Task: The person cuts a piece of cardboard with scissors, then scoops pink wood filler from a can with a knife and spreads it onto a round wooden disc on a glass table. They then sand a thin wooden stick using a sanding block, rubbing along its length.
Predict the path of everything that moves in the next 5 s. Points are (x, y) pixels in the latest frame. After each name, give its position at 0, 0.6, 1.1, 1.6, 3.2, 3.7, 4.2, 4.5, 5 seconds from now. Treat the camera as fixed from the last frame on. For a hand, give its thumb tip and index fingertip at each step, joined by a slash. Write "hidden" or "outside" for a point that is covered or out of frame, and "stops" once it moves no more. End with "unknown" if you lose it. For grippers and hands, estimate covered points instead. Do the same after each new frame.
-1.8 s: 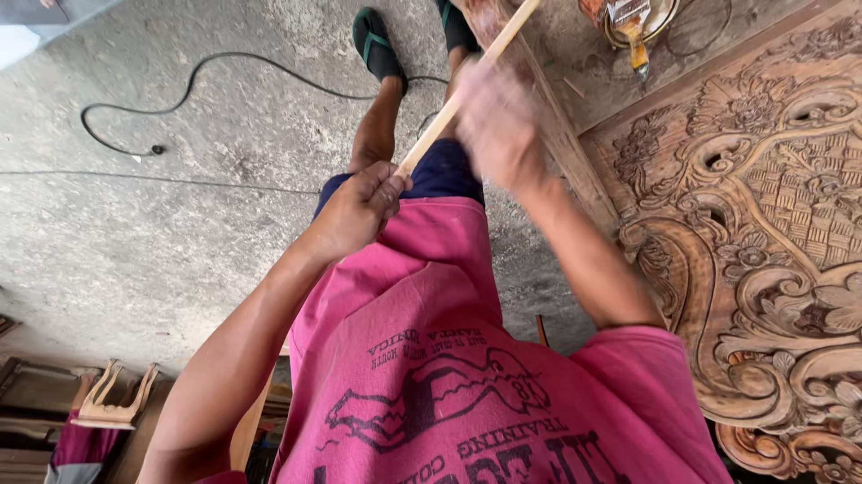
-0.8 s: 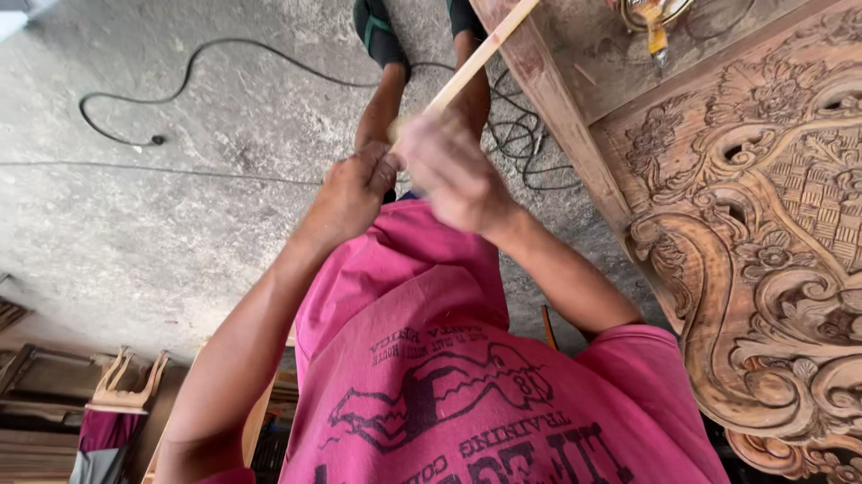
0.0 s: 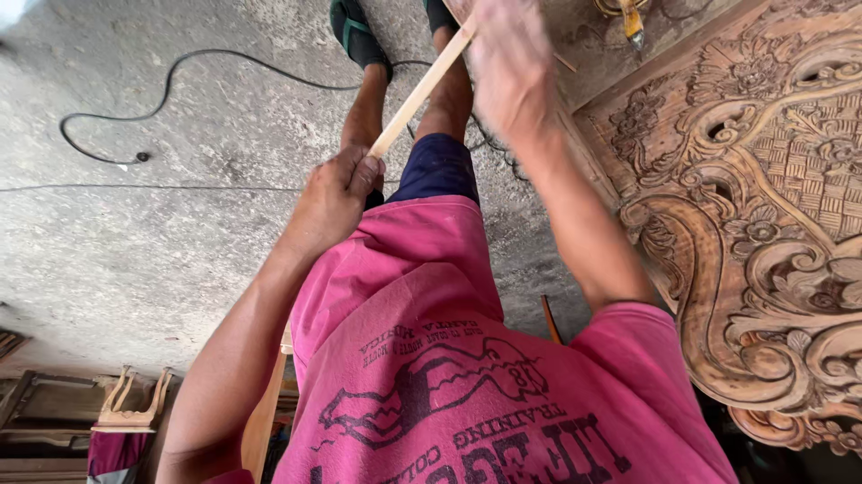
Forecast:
small gray sanding block: (424, 92) (441, 61) hidden hidden hidden hidden (398, 146) (405, 130) hidden
left hand: (370, 159)/(371, 171) (368, 159)/(371, 172) (369, 162)/(372, 175) (369, 162)/(371, 173) (368, 167)/(366, 136) (363, 165)/(358, 141) (370, 168)/(368, 161) (368, 168)/(362, 164) (365, 170)/(356, 166)
right hand: (469, 48)/(463, 23) (459, 52)/(450, 32) (491, 33)/(481, 13) (480, 37)/(473, 22) (558, 23)/(580, 15) (519, 87)/(518, 51) (453, 86)/(450, 59) (472, 67)/(469, 44) unknown

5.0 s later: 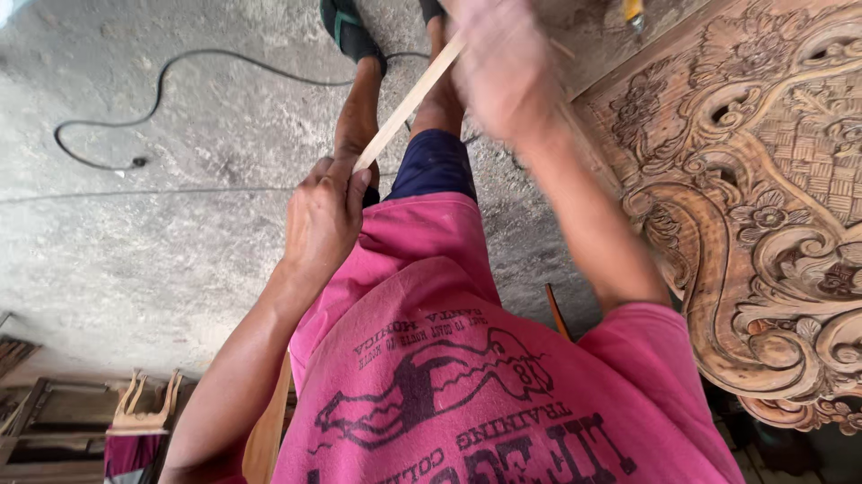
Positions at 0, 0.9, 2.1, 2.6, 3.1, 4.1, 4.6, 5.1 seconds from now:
thin pale wooden stick: (423, 86) (416, 92) (411, 90) (416, 82) (414, 86) (414, 68) (411, 74) (418, 69)
small gray sanding block: hidden hidden (564, 64) (393, 120) hidden hidden hidden hidden
left hand: (361, 173)/(352, 168) (357, 173)/(350, 167) (357, 174)/(361, 170) (358, 173)/(350, 157) (356, 172)/(351, 157) (346, 174)/(350, 166) (344, 175)/(368, 183) (348, 178)/(356, 174)

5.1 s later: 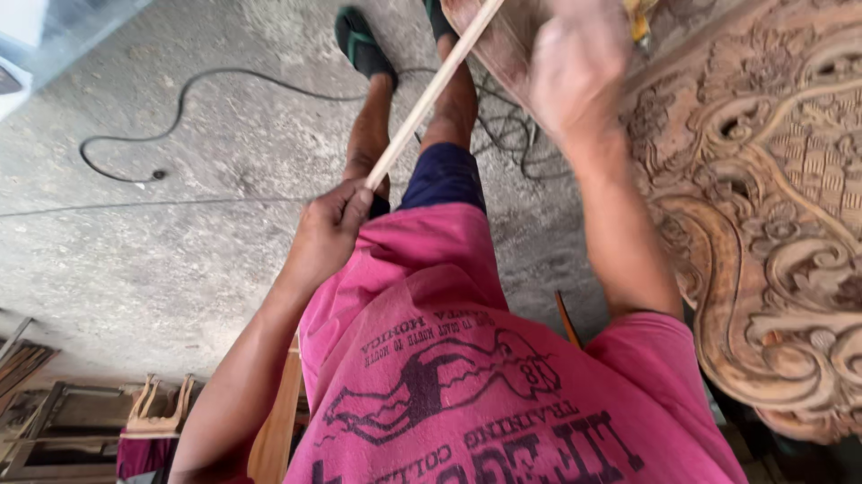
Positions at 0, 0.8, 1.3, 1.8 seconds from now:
left hand: (366, 194)/(374, 189) (365, 189)/(355, 158) (361, 185)/(361, 171) (358, 180)/(357, 169)
right hand: (534, 49)/(528, 52) (437, 110)/(423, 98) (466, 92)/(456, 81) (530, 30)/(528, 2)

